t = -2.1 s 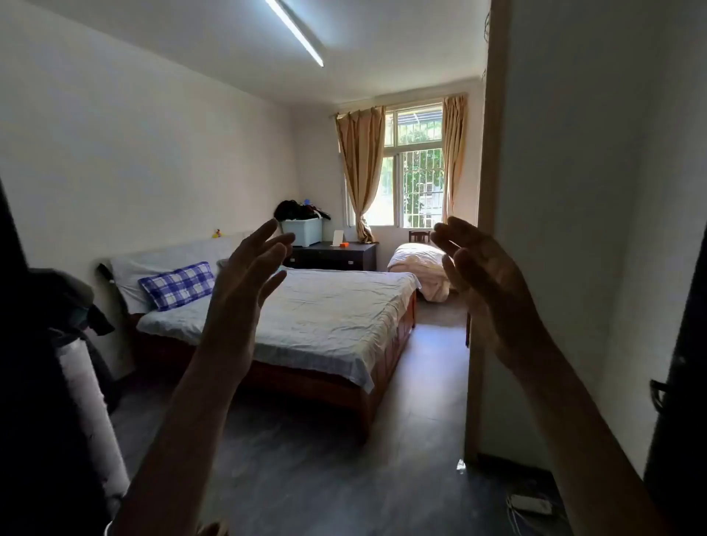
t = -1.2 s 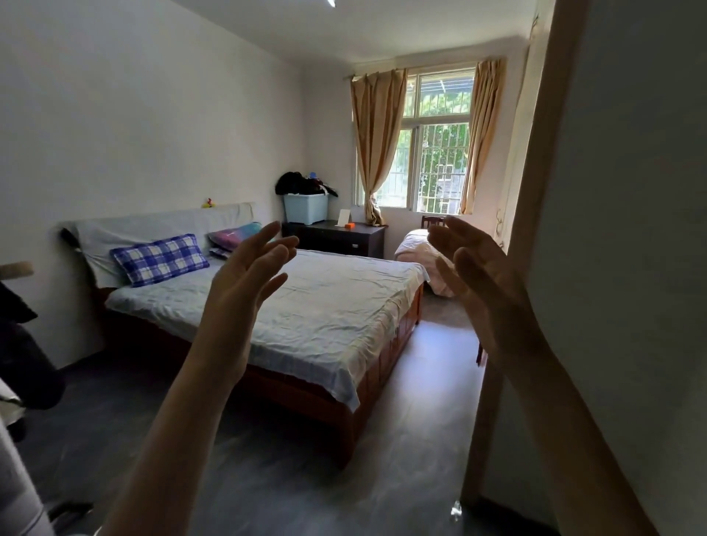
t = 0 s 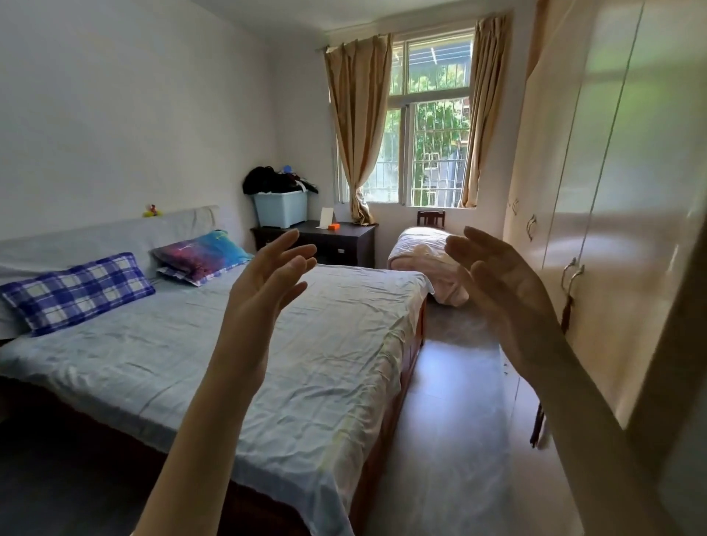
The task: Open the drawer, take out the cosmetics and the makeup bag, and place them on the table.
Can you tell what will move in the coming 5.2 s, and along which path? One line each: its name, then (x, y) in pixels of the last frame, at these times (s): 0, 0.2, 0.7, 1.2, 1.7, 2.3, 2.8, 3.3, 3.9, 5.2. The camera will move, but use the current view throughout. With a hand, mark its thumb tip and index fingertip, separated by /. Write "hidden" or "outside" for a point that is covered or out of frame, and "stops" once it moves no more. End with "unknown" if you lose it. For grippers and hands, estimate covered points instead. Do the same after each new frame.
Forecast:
left hand: (301, 259)/(301, 225) (352, 222)/(346, 203) (372, 212)/(369, 201) (393, 200)/(394, 192) (430, 192)/(430, 186) (431, 187)/(431, 183) (437, 184)/(437, 181) (443, 183)/(441, 181) (431, 184)/(428, 183) (387, 188)/(383, 187)
right hand: (476, 271)/(459, 231) (470, 220)/(458, 200) (433, 213)/(431, 204) (429, 200)/(434, 196) (458, 190)/(459, 188) (454, 186)/(455, 183) (454, 184)/(456, 181) (459, 185)/(459, 181) (445, 184)/(444, 181) (393, 188)/(389, 186)

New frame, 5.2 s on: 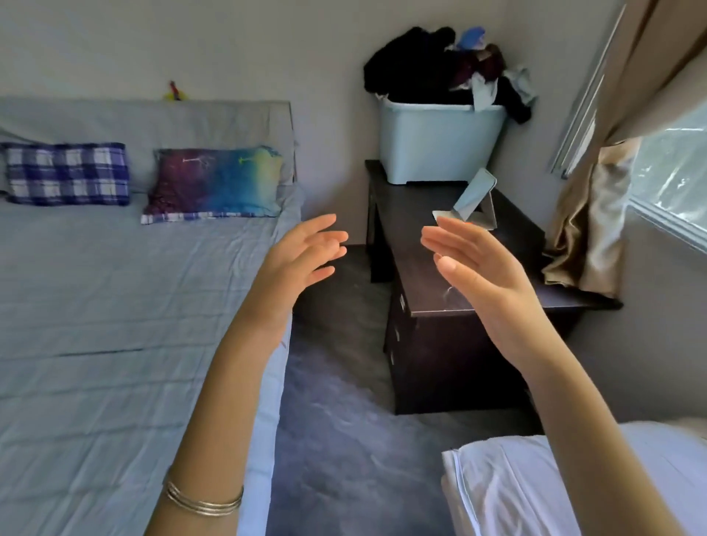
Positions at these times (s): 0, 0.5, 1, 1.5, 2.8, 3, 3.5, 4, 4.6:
left hand: (333, 240)/(342, 215) (300, 153)/(306, 143) (314, 123)/(316, 115) (308, 109)/(309, 107) (336, 99)/(340, 98) (343, 104)/(347, 103) (350, 121)/(355, 120) (340, 147)/(345, 146) (359, 181)/(362, 183)
right hand: (435, 263)/(431, 221) (353, 158)/(352, 139) (341, 122)/(345, 114) (336, 106)/(340, 107) (347, 95)/(353, 98) (350, 100)/(358, 104) (355, 122)/(361, 121) (339, 147)/(348, 146) (354, 179)/(364, 178)

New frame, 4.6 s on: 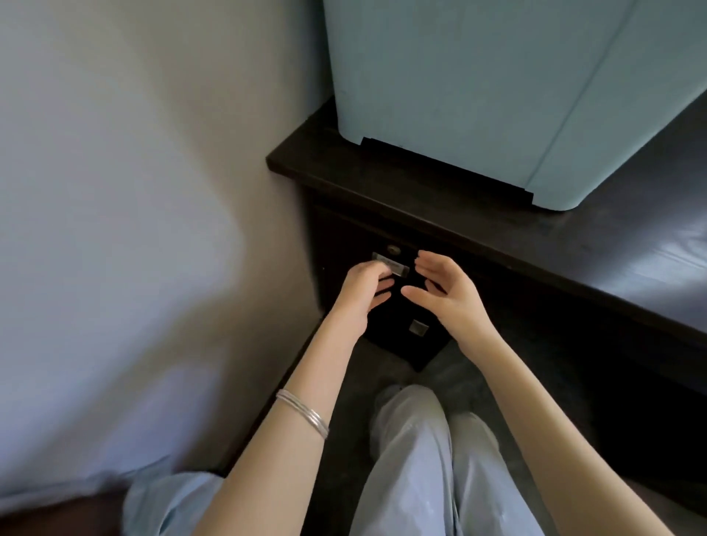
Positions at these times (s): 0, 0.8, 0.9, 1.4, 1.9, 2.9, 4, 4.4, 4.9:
dark wooden drawer: (389, 263) (386, 259) (382, 270) (358, 311) (362, 311) (349, 345) stops
powder jar with silver lid: hidden hidden hidden (373, 289) (373, 289) (373, 289) (365, 301) (510, 248) (661, 242)
left hand: (385, 270)/(391, 265) (393, 274)/(399, 271) (386, 283)/(393, 282) (378, 323)/(368, 334) (368, 312)/(325, 280) (337, 342)/(334, 325) (373, 323)/(351, 278) (543, 288)/(507, 238) (705, 265)/(643, 244)
right hand: (402, 290)/(415, 252) (387, 288)/(399, 264) (381, 300)/(393, 276) (396, 339)/(404, 310) (394, 351)/(396, 327) (364, 372)/(365, 346) (359, 327)/(377, 294) (521, 264)/(541, 232) (688, 257)/(677, 245)

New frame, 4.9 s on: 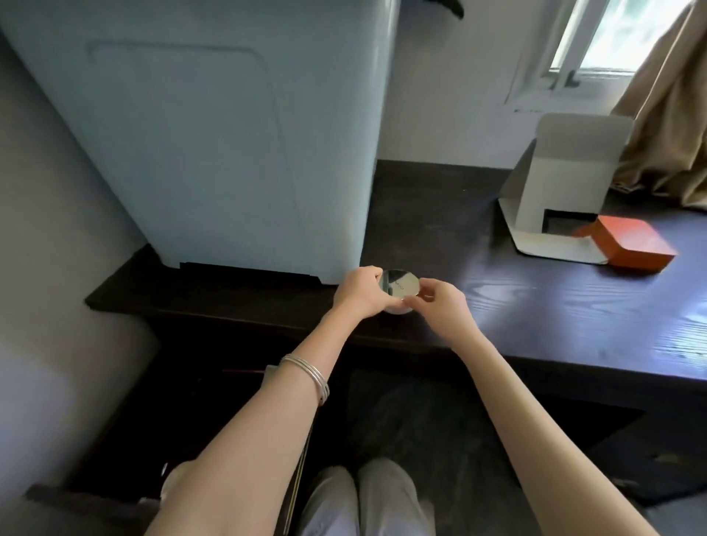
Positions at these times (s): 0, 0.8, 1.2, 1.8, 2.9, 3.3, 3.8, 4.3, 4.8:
round gold compact: (177, 479) (177, 479) (179, 485) (182, 433) (447, 313) (441, 304) (435, 284) stops
black makeup pencil: hidden (175, 427) (175, 427) (175, 427) (175, 427) (175, 427) (175, 427) (181, 428) (216, 407)
left hand: (416, 300)/(384, 295) (205, 418)/(213, 390) (182, 487)/(180, 456) (186, 436)/(185, 406) (439, 334)/(431, 312) (404, 314)/(402, 301) (180, 439)/(182, 431) (180, 445)/(169, 441) (197, 407)/(188, 409)
right hand: (406, 298)/(405, 290) (230, 418)/(236, 377) (189, 490)/(201, 465) (180, 462)/(206, 405) (441, 327)/(454, 306) (429, 317)/(455, 289) (225, 443)/(229, 419) (212, 454)/(214, 436) (227, 410)/(218, 391)

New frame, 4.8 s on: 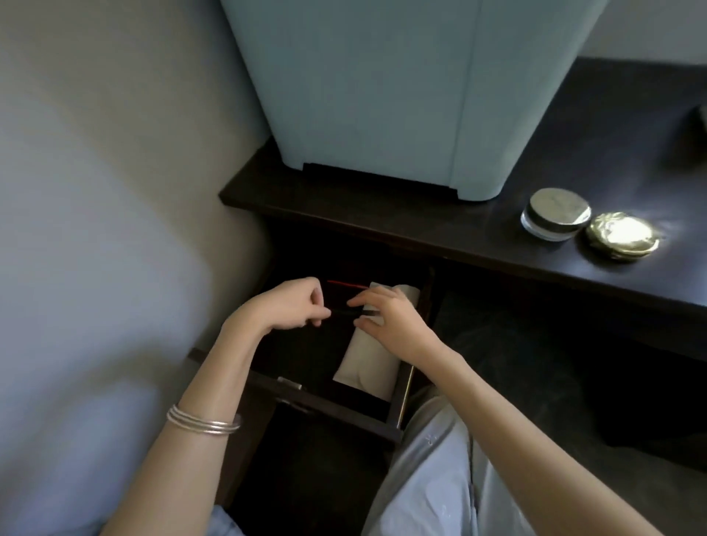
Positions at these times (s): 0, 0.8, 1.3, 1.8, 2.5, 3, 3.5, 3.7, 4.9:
black makeup pencil: (345, 313) (595, 257) (563, 234) (561, 235) (572, 258) (569, 257) (681, 200) (645, 214) hidden
left hand: (329, 310)/(323, 310) (587, 258)/(591, 248) (549, 223)/(556, 222) (513, 232)/(525, 234) (470, 258)/(479, 251) (542, 236)/(549, 226) (652, 215)/(685, 180) (635, 236)/(650, 216) (349, 286)/(353, 273)
right hand: (356, 318)/(346, 299) (611, 270)/(614, 253) (587, 229)/(581, 225) (535, 233)/(536, 228) (528, 246)/(520, 237) (569, 254)/(559, 235) (687, 211)/(676, 209) (651, 236)/(638, 228) (361, 295)/(357, 281)

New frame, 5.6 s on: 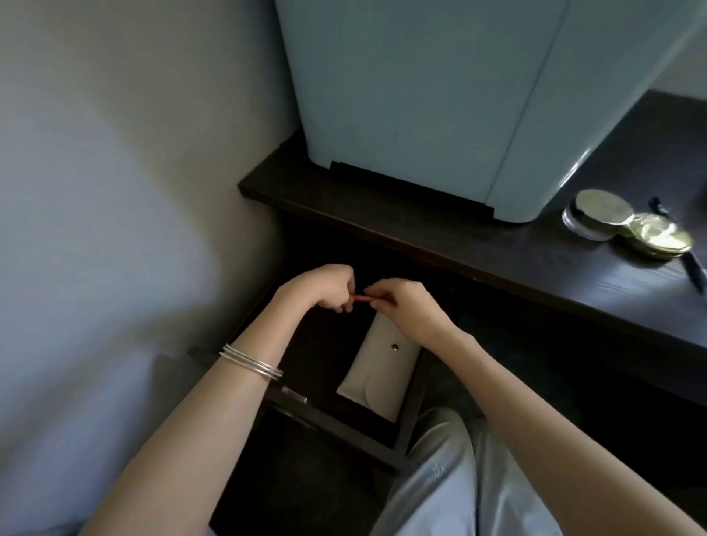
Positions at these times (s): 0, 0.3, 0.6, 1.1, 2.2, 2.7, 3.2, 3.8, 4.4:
red makeup pencil: (362, 297) (462, 276) (629, 284) outside (701, 267) (701, 267) (701, 267) (701, 267) hidden
white makeup bag: (383, 362) (383, 362) (383, 362) (383, 362) (383, 362) (388, 359) (365, 351) (664, 338) (645, 228)
left hand: (346, 301)/(350, 298) (447, 283)/(452, 275) (614, 279)/(616, 275) (693, 273)/(703, 255) (372, 324)/(378, 322) (394, 347)/(367, 344) (377, 332)/(374, 324) (655, 306)/(629, 305) (631, 219)/(598, 209)
right hand: (373, 300)/(362, 283) (478, 285)/(462, 273) (662, 302)/(647, 288) outside (399, 324)/(392, 305) (386, 348)/(380, 330) (399, 331)/(407, 295) (679, 312)/(691, 280) (649, 220)/(650, 205)

